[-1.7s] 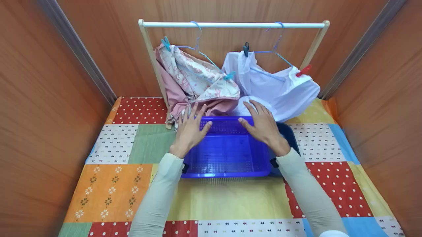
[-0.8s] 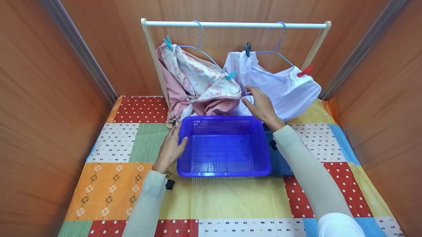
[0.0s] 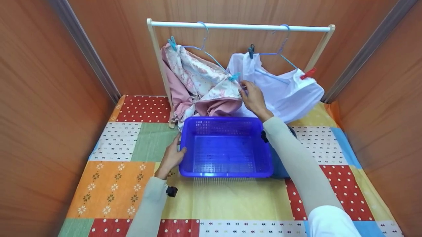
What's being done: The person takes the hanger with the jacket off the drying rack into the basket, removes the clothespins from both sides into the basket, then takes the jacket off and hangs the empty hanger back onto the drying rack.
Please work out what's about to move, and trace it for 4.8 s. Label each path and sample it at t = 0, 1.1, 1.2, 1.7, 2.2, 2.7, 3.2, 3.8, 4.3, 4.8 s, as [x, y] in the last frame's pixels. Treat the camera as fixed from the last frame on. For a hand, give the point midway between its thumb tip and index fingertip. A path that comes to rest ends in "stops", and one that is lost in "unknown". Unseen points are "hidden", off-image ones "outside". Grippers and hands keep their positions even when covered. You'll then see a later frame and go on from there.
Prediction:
light blue wire hanger: [202, 55] [201, 56] [200, 55] [201, 56] [200, 53] [203, 47] [211, 46] [221, 55] [228, 61] [232, 73]
pink jacket with floral lining: [199, 85] [199, 85] [198, 85] [198, 85] [198, 84] [198, 80] [202, 78] [208, 84] [214, 87] [218, 94]
turquoise clothespin: [234, 78] [234, 79] [233, 79] [233, 78] [234, 76] [237, 71] [247, 71] [258, 78] [268, 82] [272, 91]
turquoise clothespin: [173, 43] [172, 43] [173, 43] [173, 43] [171, 41] [173, 35] [177, 33] [183, 42] [189, 48] [190, 62]
right hand: [237, 85] [229, 85] [229, 85] [228, 85] [228, 82] [231, 79] [241, 79] [254, 87] [263, 92] [266, 99]

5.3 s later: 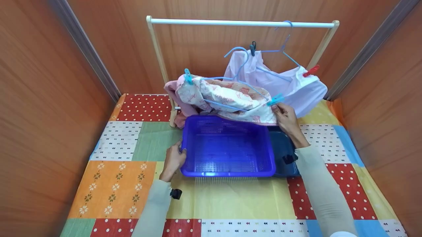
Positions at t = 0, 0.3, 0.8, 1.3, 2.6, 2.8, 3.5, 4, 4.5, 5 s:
light blue wire hanger: [233, 87] [233, 94] [234, 107] [233, 114] [232, 129] stops
pink jacket with floral lining: [221, 101] [221, 105] [222, 112] [222, 114] [222, 120] stops
turquoise clothespin: [276, 101] [276, 107] [275, 115] [273, 119] [270, 130] stops
turquoise clothespin: [188, 77] [189, 84] [188, 106] [189, 117] [193, 135] stops
left hand: [181, 143] [181, 144] [182, 147] [182, 146] [172, 147] [169, 140] [186, 138] stops
right hand: [268, 107] [269, 114] [269, 121] [269, 128] [265, 135] [265, 135] [266, 135] [268, 132] [271, 128] [270, 129]

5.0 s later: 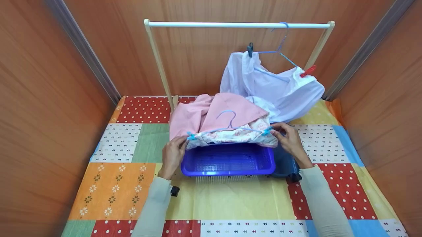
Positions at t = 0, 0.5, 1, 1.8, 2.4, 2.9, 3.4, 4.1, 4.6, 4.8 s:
turquoise clothespin: [267, 132] [267, 132] [268, 129] [284, 126] [285, 131] [284, 139] [280, 153] stops
right hand: [268, 129] [269, 129] [270, 127] [281, 124] [282, 130] [282, 138] [282, 140] [281, 132] [271, 125] [265, 124]

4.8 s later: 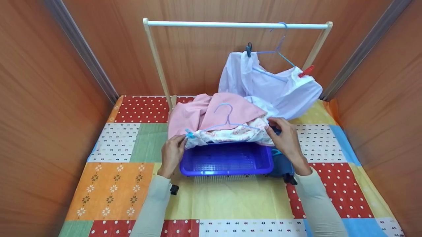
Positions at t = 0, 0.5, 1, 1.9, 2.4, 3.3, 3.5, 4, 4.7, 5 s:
turquoise clothespin: [189, 134] [190, 134] [190, 135] [189, 134] [189, 134] [188, 135] [187, 134] [188, 128] [203, 125] [213, 124]
right hand: [263, 124] [237, 129] [214, 131] [185, 132] [182, 133] [183, 134] [183, 132] [182, 128] [197, 124] [206, 125]

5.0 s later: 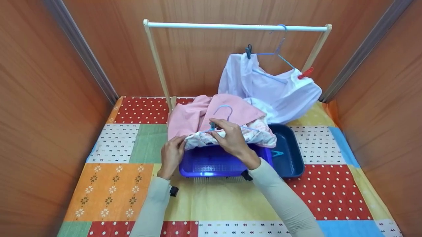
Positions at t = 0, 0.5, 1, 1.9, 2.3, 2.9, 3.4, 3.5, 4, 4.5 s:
turquoise clothespin: [213, 126] [231, 123] [251, 123] [279, 123] [284, 127] [283, 134] [281, 140] [280, 141] [274, 150] [274, 150]
right hand: [206, 126] [224, 123] [244, 121] [273, 121] [278, 124] [278, 132] [276, 137] [276, 138] [278, 132] [271, 128]

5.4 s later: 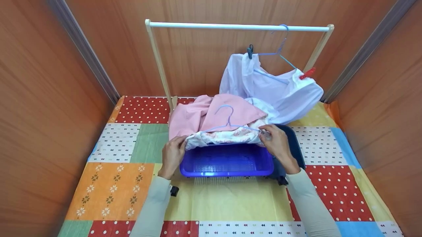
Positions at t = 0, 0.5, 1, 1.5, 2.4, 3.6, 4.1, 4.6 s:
light blue wire hanger: [229, 128] [229, 128] [229, 129] [229, 129] [228, 129] [222, 127] stops
right hand: [257, 131] [255, 132] [256, 131] [259, 132] [265, 129] [268, 125] stops

